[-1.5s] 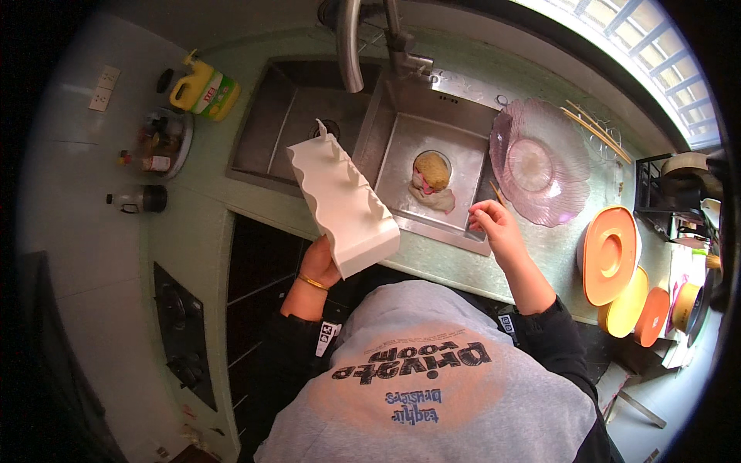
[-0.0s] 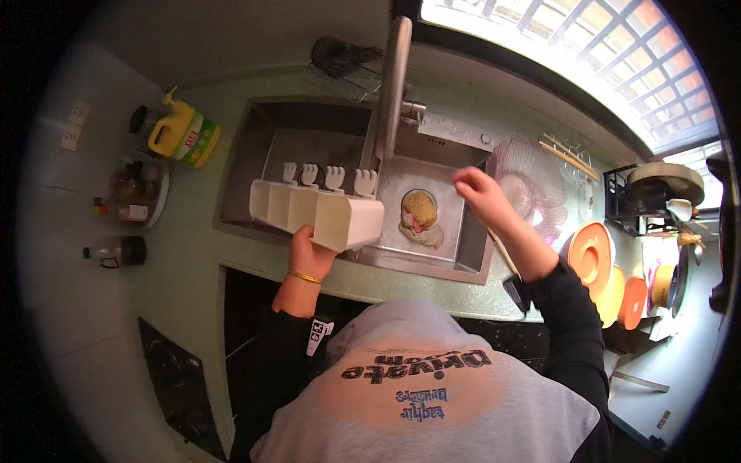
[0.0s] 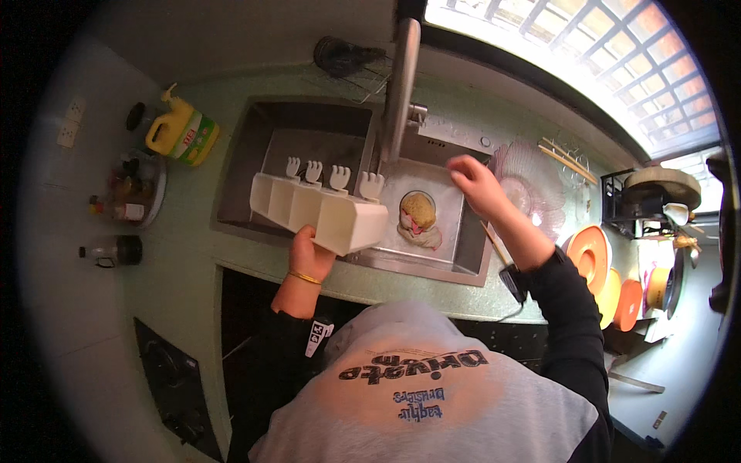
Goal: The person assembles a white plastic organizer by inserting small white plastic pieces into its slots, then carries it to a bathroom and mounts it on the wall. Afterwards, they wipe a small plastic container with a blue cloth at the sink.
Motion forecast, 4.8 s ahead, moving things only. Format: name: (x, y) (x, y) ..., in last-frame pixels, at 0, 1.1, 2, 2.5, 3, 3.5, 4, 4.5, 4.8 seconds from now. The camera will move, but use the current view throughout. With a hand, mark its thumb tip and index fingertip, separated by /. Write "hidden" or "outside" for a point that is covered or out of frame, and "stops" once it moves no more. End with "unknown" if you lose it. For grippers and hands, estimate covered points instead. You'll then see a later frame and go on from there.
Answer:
white plastic four-compartment organizer: (318, 211) (403, 210) (345, 177) (376, 188) (398, 214) (389, 215) (378, 216) (374, 203) (378, 185)
left hand: (317, 224)/(326, 212) (394, 218)/(387, 201) (365, 207)/(316, 188) (363, 206)/(338, 190) (303, 176)/(317, 153) unknown
right hand: (452, 177)/(450, 168) (437, 136)/(435, 124) (428, 244)/(430, 220) (408, 255)/(452, 211) (448, 281)/(493, 233) unknown

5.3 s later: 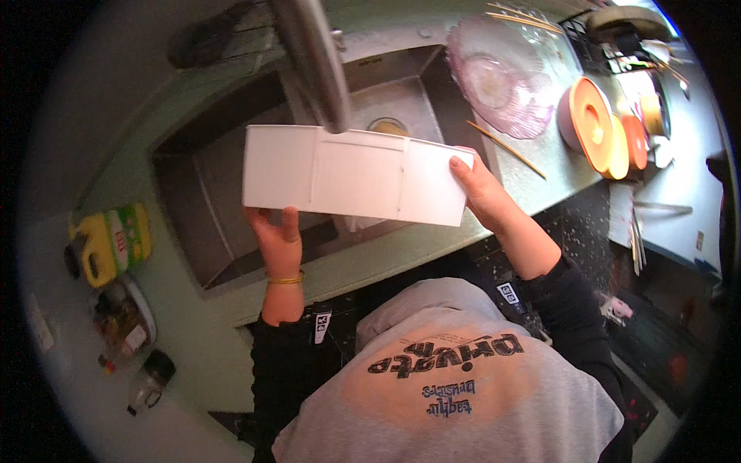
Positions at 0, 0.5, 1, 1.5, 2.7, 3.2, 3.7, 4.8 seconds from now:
white plastic four-compartment organizer: (358, 174) (503, 227) (598, 365) (568, 391) outside outside (496, 460) outside
left hand: (293, 206)/(260, 181) (429, 224)/(400, 173) (618, 328)/(611, 307) (600, 354)/(581, 358) outside/(511, 457) outside (509, 458)/(509, 454) outside
right hand: (451, 157)/(441, 153) (548, 283)/(578, 231) (566, 397)/(594, 406) (541, 416)/(549, 427) outside outside outside outside

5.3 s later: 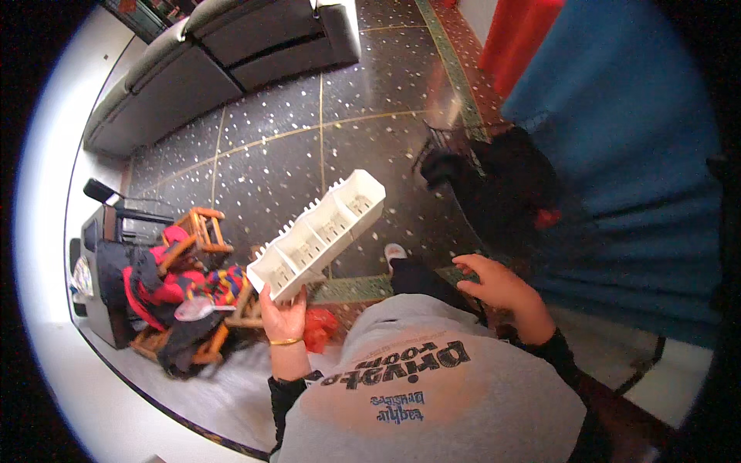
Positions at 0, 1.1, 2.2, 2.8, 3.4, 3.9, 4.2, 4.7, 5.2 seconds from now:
white plastic four-compartment organizer: (317, 236) (353, 0) outside outside outside outside outside outside outside
left hand: (261, 285)/(270, 272) (321, 6)/(325, 6) outside outside outside outside outside outside outside
right hand: (459, 288)/(455, 262) (414, 2)/(420, 1) outside outside outside outside outside outside outside

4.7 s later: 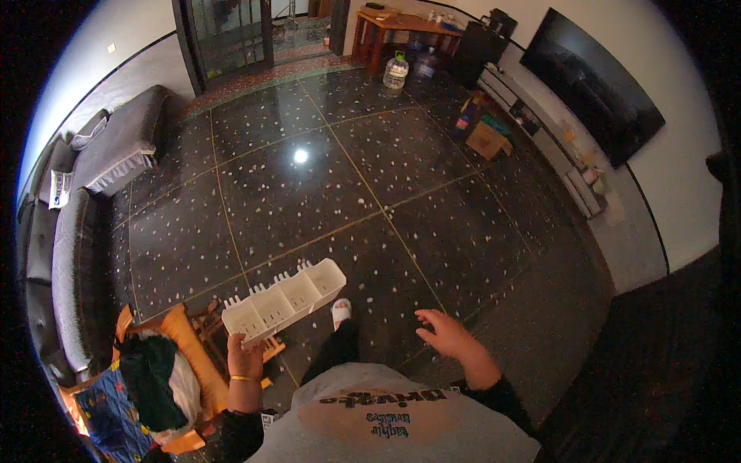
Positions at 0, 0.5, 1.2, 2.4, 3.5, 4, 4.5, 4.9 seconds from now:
white plastic four-compartment organizer: (285, 302) (316, 132) (268, 76) (296, 6) outside outside outside outside
left hand: (240, 329)/(242, 319) (269, 146)/(270, 145) (242, 76)/(238, 83) (276, 5)/(278, 8) outside outside outside outside
right hand: (419, 330)/(420, 310) (428, 204)/(430, 200) (331, 63)/(330, 65) (316, 2)/(316, 8) outside outside outside outside

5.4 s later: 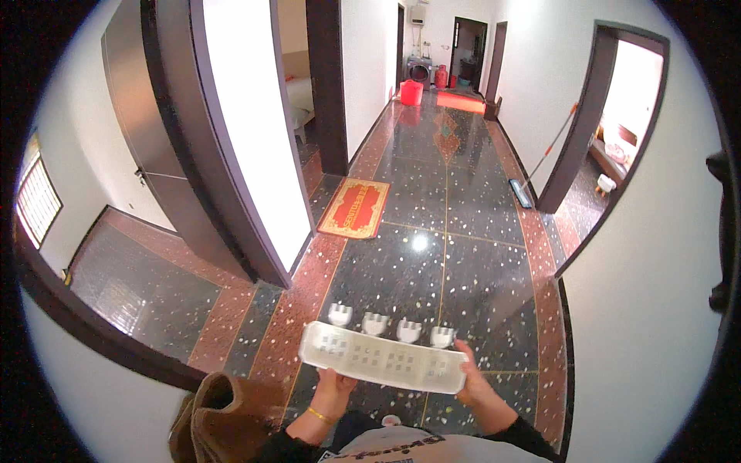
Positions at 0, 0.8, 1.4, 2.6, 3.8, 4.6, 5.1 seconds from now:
white plastic four-compartment organizer: (383, 358) (382, 181) (396, 129) (408, 99) (420, 81) (434, 70) (437, 67)
left hand: (328, 362)/(345, 350) (374, 180)/(385, 187) (391, 127)/(397, 133) (404, 95)/(408, 101) (418, 77)/(419, 83) (433, 67)/(434, 71) (436, 65)/(437, 69)
right hand: (459, 362)/(456, 343) (410, 195)/(418, 202) (417, 136)/(422, 141) (462, 102)/(461, 103) (458, 83)/(457, 84) (460, 74)/(459, 74) (461, 73)/(461, 73)

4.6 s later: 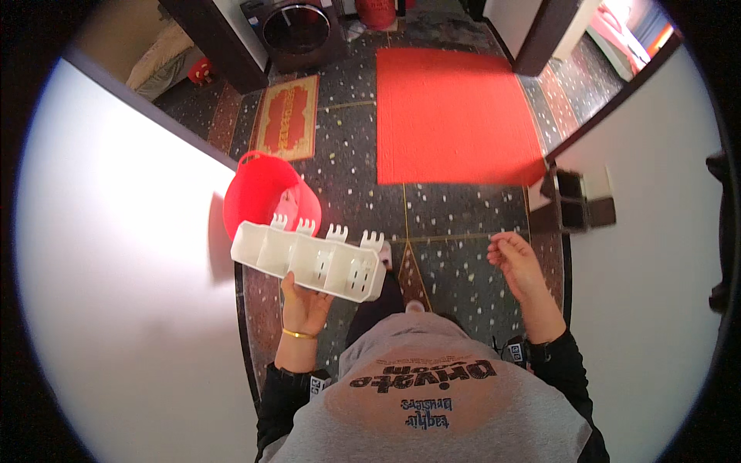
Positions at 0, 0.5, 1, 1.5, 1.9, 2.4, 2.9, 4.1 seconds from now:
white plastic four-compartment organizer: (308, 262) (332, 84) (351, 17) outside outside outside outside outside
left hand: (287, 269)/(310, 256) (319, 78)/(334, 91) (343, 11)/(353, 23) outside outside outside outside outside
right hand: (503, 243)/(495, 242) (499, 109)/(494, 109) (467, 35)/(464, 36) outside outside outside outside outside

